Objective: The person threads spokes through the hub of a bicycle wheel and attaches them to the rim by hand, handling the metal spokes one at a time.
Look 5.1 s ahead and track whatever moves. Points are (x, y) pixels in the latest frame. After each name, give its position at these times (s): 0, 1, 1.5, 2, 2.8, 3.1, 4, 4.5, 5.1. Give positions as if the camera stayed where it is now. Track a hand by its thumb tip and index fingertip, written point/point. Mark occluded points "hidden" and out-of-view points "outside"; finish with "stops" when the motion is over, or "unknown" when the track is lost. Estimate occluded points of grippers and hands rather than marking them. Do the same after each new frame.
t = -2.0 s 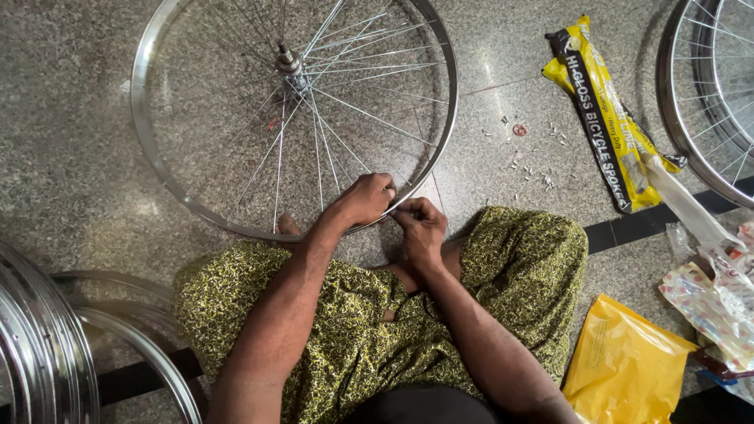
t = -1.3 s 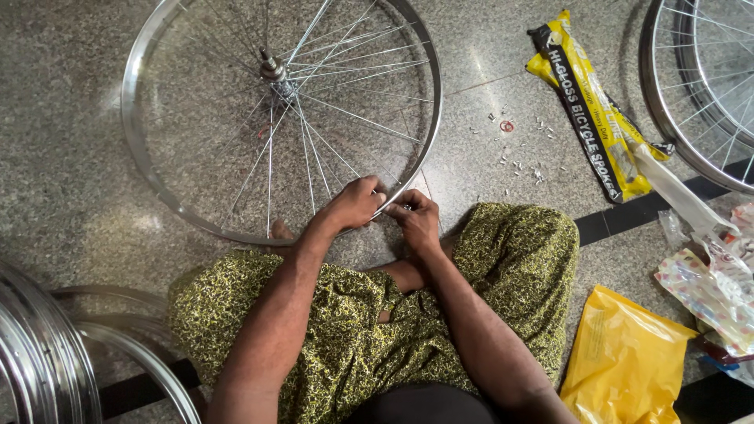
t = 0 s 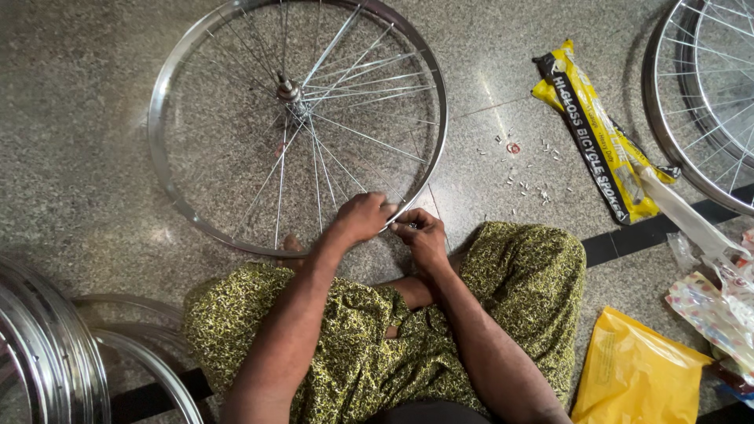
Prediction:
partly laced silver bicycle wheel: (297, 108) (307, 117) (305, 117) (304, 112) (304, 110) (307, 112) (319, 105) (314, 101) (313, 99)
left hand: (391, 207)/(383, 218) (332, 249)/(330, 253) (342, 177)/(324, 181) (328, 107)/(323, 102) (333, 122)/(340, 132) (364, 199)/(353, 202) (397, 210)/(391, 207) (396, 208)/(393, 209) (397, 212)/(390, 222)
right hand: (394, 228)/(398, 225) (463, 207)/(457, 193) (466, 197)/(460, 186) (446, 191)/(438, 189) (435, 194)/(432, 191) (435, 197)/(430, 189) (404, 234)/(408, 233) (403, 226)/(408, 227) (401, 225)/(406, 224)

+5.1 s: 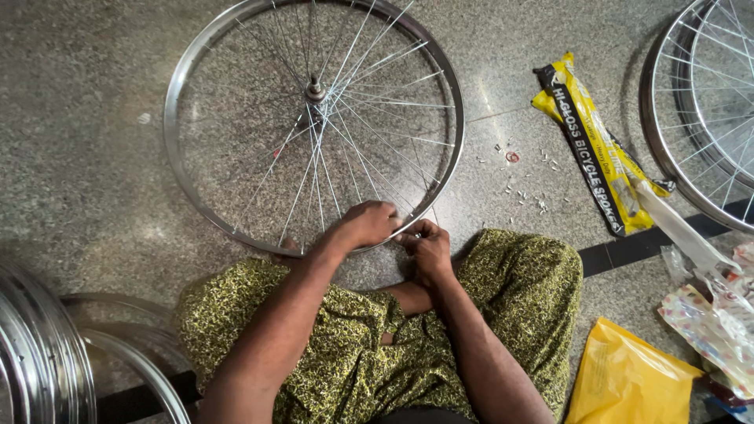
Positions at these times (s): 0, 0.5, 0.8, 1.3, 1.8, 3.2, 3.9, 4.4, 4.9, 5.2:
left hand: (396, 222)/(390, 232) (397, 222)/(392, 228) (397, 218)/(393, 225) (397, 223)/(397, 225) (399, 218)/(389, 229) (370, 237)/(364, 243) (359, 243)/(354, 252) (379, 208)/(376, 209) (395, 216)/(395, 224) (396, 215)/(396, 223)
right hand: (401, 236)/(405, 235) (403, 237)/(402, 234) (403, 236)/(401, 234) (405, 237)/(406, 237) (403, 238)/(405, 237) (445, 218)/(438, 211) (431, 217)/(427, 217) (411, 235)/(408, 229) stops

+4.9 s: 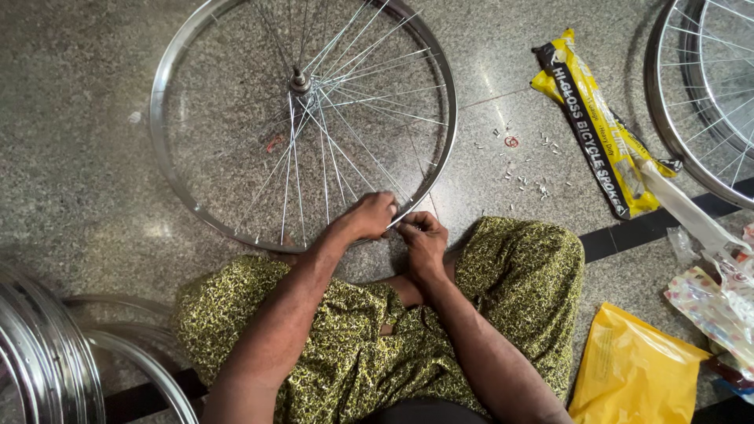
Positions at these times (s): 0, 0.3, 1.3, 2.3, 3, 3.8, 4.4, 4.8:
partly laced silver bicycle wheel: (304, 99) (303, 98) (302, 99) (304, 106) (302, 102) (288, 109) stops
left hand: (391, 206)/(391, 214) (392, 205)/(392, 213) (396, 204)/(389, 209) (396, 210)/(388, 216) (395, 208)/(392, 212) (326, 145)/(297, 127) (311, 81)/(326, 104) (325, 147)/(323, 141)
right hand: (402, 226)/(403, 222) (402, 222)/(406, 219) (399, 222)/(398, 222) (401, 222)/(401, 222) (401, 221)/(402, 221) (434, 198)/(434, 194) (429, 201)/(427, 201) (426, 201)/(425, 202)

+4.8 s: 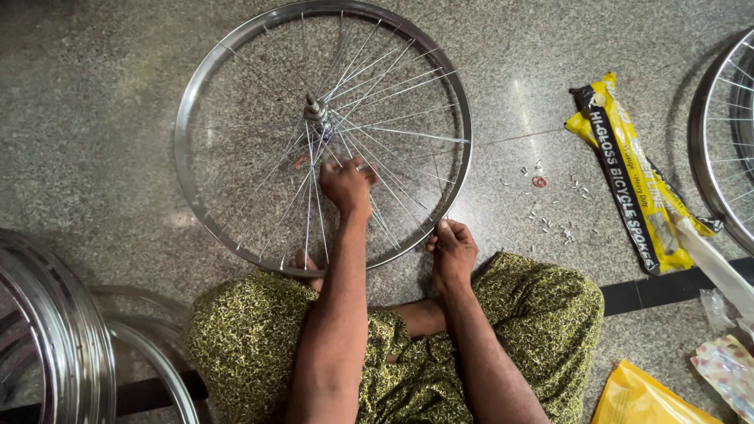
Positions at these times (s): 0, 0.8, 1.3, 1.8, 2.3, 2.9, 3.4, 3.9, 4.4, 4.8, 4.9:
left hand: (350, 161)/(348, 155) (353, 130)/(352, 134) (348, 127)/(348, 128) (349, 131)/(349, 138) (349, 130)/(349, 137) (345, 158)/(351, 153) (372, 224)/(370, 227) (394, 230)/(389, 232) (408, 230)/(399, 228) (406, 227)/(398, 231) (401, 222)/(394, 225)
right hand: (443, 223)/(442, 224) (438, 224)/(436, 225) (435, 227)/(434, 227) (433, 227)/(433, 229) (431, 226)/(430, 229) (430, 225)/(430, 228) (434, 229)/(429, 226) (411, 261)/(407, 259) (411, 256)/(416, 258) (416, 248)/(428, 246) (418, 247)/(431, 247)

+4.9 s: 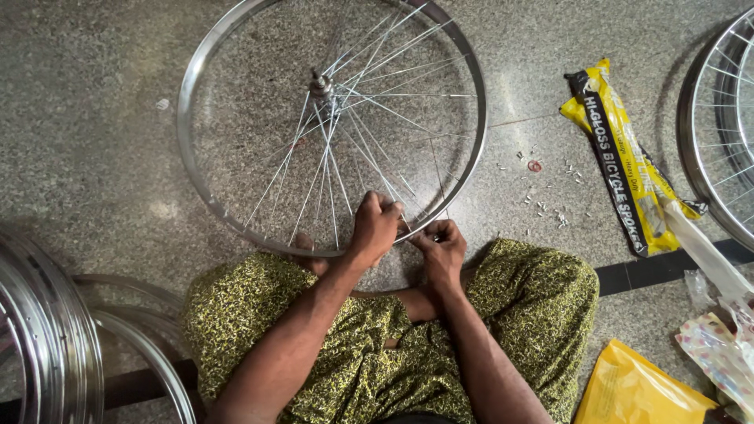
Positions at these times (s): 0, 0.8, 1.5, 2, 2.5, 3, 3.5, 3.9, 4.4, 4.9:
left hand: (399, 208)/(392, 210) (411, 220)/(398, 228) (416, 222)/(408, 222) (412, 218)/(409, 227) (399, 221)/(391, 230) (377, 203)/(376, 202) (415, 222)/(417, 225) (417, 214)/(419, 222) stops
right hand: (416, 233)/(429, 234) (414, 234)/(423, 233) (420, 236)/(426, 229) (419, 237)/(424, 235) (467, 220)/(457, 207) (453, 217)/(448, 213) (436, 236)/(434, 231) (436, 233)/(434, 233) (431, 233)/(436, 233) (428, 232)/(437, 231)

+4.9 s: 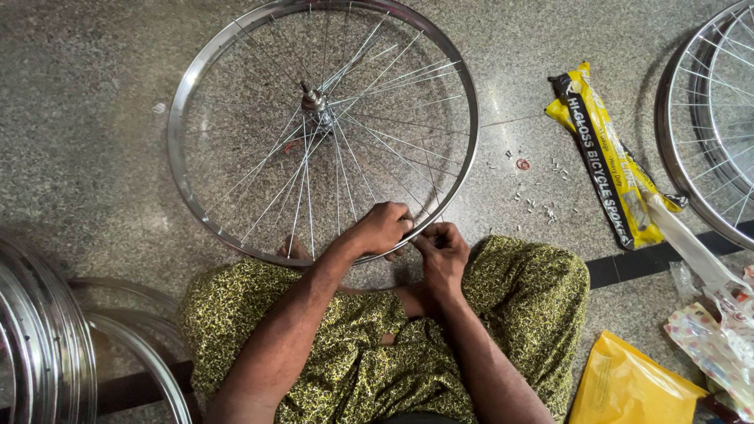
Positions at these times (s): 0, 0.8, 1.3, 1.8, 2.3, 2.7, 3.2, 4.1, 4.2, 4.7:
partly laced silver bicycle wheel: (320, 115) (320, 115) (321, 120) (321, 110) (318, 117) (319, 122) (325, 121) (309, 137) (307, 133) (287, 127)
left hand: (409, 224)/(409, 231) (397, 207)/(397, 213) (405, 227)/(396, 241) (404, 218)/(394, 232) (401, 224)/(391, 234) (401, 229)/(396, 238) (402, 226)/(389, 235) (341, 205)/(323, 202) (338, 194)/(320, 191) (328, 151)/(302, 145)
right hand: (416, 236)/(424, 235) (412, 234)/(419, 232) (411, 239)/(419, 234) (407, 238)/(416, 233) (402, 242)/(408, 235) (404, 249)/(407, 242) (419, 246)/(419, 249) outside outside (615, 113)/(606, 119)

